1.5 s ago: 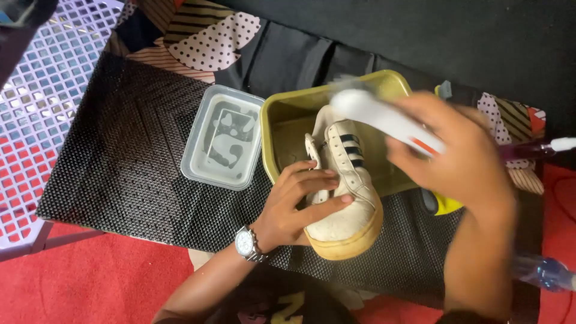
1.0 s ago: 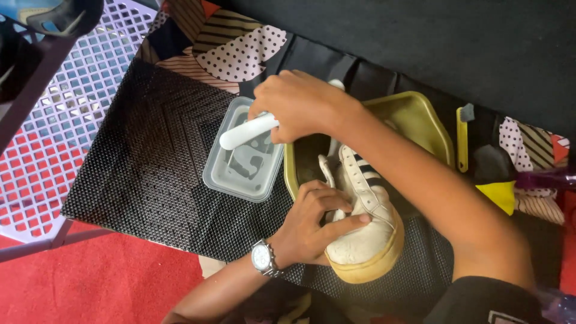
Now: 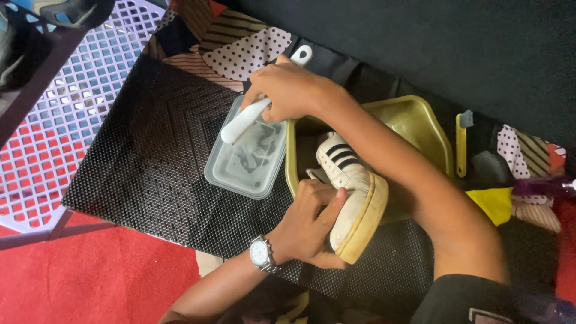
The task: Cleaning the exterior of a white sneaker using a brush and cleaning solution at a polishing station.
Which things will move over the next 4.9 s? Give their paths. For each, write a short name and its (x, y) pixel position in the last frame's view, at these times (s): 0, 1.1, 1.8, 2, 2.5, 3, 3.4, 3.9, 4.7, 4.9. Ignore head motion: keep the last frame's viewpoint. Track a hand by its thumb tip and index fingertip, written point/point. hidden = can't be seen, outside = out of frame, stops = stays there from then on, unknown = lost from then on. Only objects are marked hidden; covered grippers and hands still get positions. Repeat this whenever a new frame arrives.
white sneaker with black stripes: (353, 189) (401, 169) (417, 163) (416, 164) (408, 164) (411, 164) (416, 165) (417, 174) (351, 201) (347, 201)
white scrub brush with gray bristles: (264, 99) (527, 132) (525, 183) (527, 160) (511, 191) (508, 192) (529, 204) (517, 215) (419, 248) (407, 256)
left hand: (345, 268)/(343, 194) (425, 218)/(410, 147) (430, 208)/(452, 135) (426, 205)/(440, 131) (423, 202)/(440, 131) (426, 207)/(438, 132) (435, 212)/(438, 137) (428, 227)/(440, 154) (356, 262)/(335, 213) (342, 275)/(330, 226)
right hand: (266, 115)/(244, 114) (521, 157)/(540, 115) (538, 198)/(538, 170) (525, 178)/(552, 147) (517, 199)/(516, 174) (520, 199)/(523, 177) (543, 218)/(548, 189) (527, 226)/(530, 198) (432, 258)/(421, 235) (413, 263)/(405, 244)

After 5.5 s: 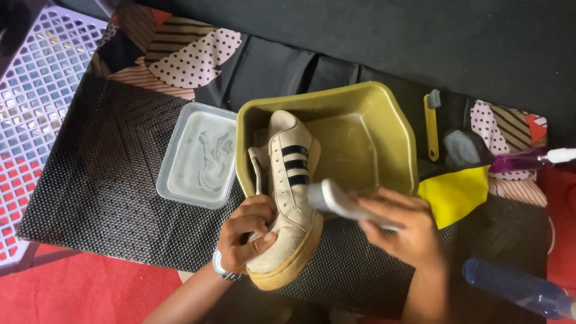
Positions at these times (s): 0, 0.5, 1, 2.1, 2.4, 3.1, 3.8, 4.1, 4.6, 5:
white sneaker with black stripes: (290, 198) (279, 179) (278, 175) (301, 180) (309, 189) (320, 195) (313, 175) (311, 167) (325, 166) (319, 162)
white scrub brush with gray bristles: (353, 207) (350, 210) (350, 183) (360, 179) (361, 197) (367, 244) (383, 176) (365, 185) (343, 175) (310, 195)
left hand: (275, 234)/(264, 232) (244, 235)/(231, 204) (274, 217)/(221, 180) (262, 209)/(265, 195) (271, 212)/(274, 203) (301, 293)/(291, 233) (290, 236)/(274, 198) (309, 235)/(269, 179) (290, 212)/(271, 141) (285, 209)/(242, 136)
right hand: (359, 219)/(355, 201) (356, 228)/(352, 205) (361, 202)/(351, 171) (371, 199)/(362, 167) (372, 217)/(366, 186) (377, 257)/(367, 233) (396, 194)/(386, 167) (381, 199)/(368, 174) (355, 194)/(347, 166) (326, 208)/(311, 182)

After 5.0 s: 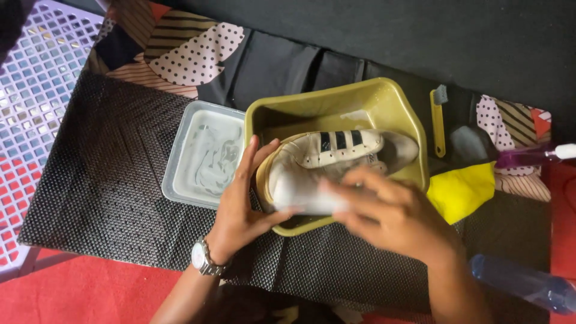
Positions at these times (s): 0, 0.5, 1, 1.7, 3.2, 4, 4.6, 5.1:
white scrub brush with gray bristles: (324, 198) (331, 198) (331, 201) (362, 170) (389, 174) (413, 148) (392, 157) (366, 163)
left hand: (298, 211)/(253, 138) (295, 211)/(252, 143) (294, 215)/(259, 150) (305, 212)/(281, 179) (312, 202)/(265, 166) (307, 198)/(282, 155) (300, 209)/(284, 169) (301, 216)/(283, 174)
right hand: (340, 210)/(326, 185) (344, 204)/(331, 185) (343, 205)/(328, 188) (370, 178)/(362, 154) (396, 189)/(383, 157) (421, 164)/(413, 133) (401, 175)/(394, 143) (378, 178)/(369, 151)

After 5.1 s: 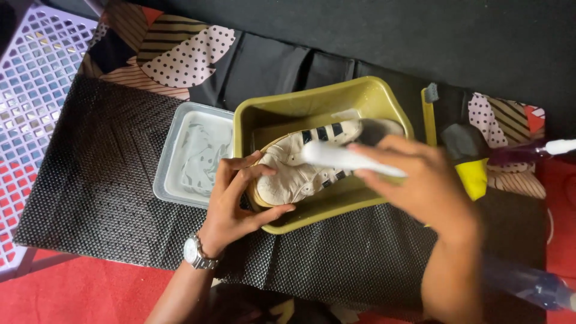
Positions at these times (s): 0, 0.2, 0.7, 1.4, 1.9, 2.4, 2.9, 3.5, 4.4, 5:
white scrub brush with gray bristles: (351, 159) (367, 159) (390, 154) (417, 146) (371, 150) (377, 131) (355, 134) (364, 151) (401, 164) (403, 145)
left hand: (289, 213)/(270, 171) (288, 212)/(271, 170) (289, 210)/(271, 170) (291, 210)/(271, 172) (291, 209)/(272, 170) (285, 203)/(274, 176) (271, 201)/(279, 187) (267, 199)/(279, 190) (272, 196)/(278, 183) (288, 205)/(275, 171)
right hand: (363, 174)/(353, 147) (377, 175)/(372, 147) (397, 173)/(388, 142) (425, 158)/(420, 134) (380, 169)/(378, 136) (383, 149)/(389, 123) (367, 153)/(362, 122) (373, 166)/(367, 134) (404, 181)/(393, 155) (407, 160)/(400, 133)

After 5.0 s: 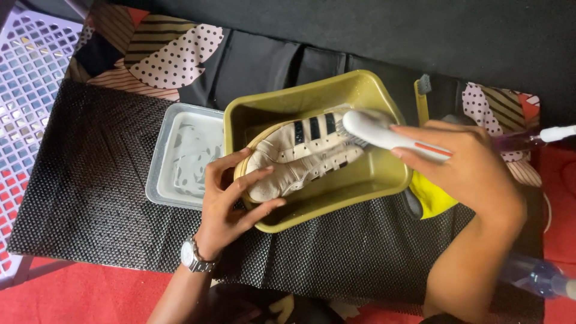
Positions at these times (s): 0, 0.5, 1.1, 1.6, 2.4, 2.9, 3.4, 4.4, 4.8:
white sneaker with black stripes: (313, 151) (311, 152) (312, 142) (319, 141) (315, 144) (319, 152) (315, 160) (316, 161) (316, 150)
white scrub brush with gray bristles: (394, 140) (371, 143) (384, 146) (358, 182) (382, 129) (367, 168) (362, 156) (320, 164) (362, 160)
left hand: (281, 204)/(266, 171) (271, 206)/(272, 172) (287, 208)/(265, 167) (286, 198)/(258, 162) (287, 195)/(260, 156) (269, 197)/(275, 177) (262, 212)/(279, 198) (262, 203)/(241, 182) (277, 205)/(272, 173)
right hand: (399, 154)/(391, 127) (382, 164)/(374, 130) (397, 166)/(388, 130) (374, 203)/(354, 167) (393, 146)/(385, 118) (377, 185)/(361, 152) (375, 178)/(370, 144) (324, 175)/(328, 148) (381, 180)/(367, 144)

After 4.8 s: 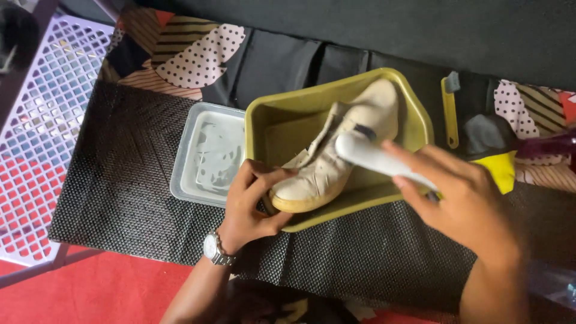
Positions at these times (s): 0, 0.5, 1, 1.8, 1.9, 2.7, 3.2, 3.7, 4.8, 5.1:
white sneaker with black stripes: (335, 151) (335, 150) (331, 151) (331, 155) (330, 154) (332, 156) (334, 159) (335, 156) (354, 157) (355, 156)
white scrub brush with gray bristles: (383, 162) (382, 167) (387, 168) (385, 183) (395, 168) (425, 149) (404, 151) (475, 120) (472, 137) (488, 140)
left hand: (294, 205)/(290, 173) (297, 201)/(283, 164) (295, 194)/(274, 164) (289, 194)/(270, 167) (289, 194)/(269, 167) (294, 204)/(282, 169) (305, 217)/(286, 176) (315, 210)/(292, 157) (292, 184)/(331, 138) (314, 196)/(321, 157)
right hand: (402, 183)/(388, 146) (397, 188)/(391, 157) (398, 190)/(396, 160) (393, 210)/(393, 178) (406, 199)/(405, 165) (444, 170)/(442, 147) (424, 174)/(424, 153) (482, 156)/(469, 153) (467, 152)/(480, 157) (485, 148)/(495, 157)

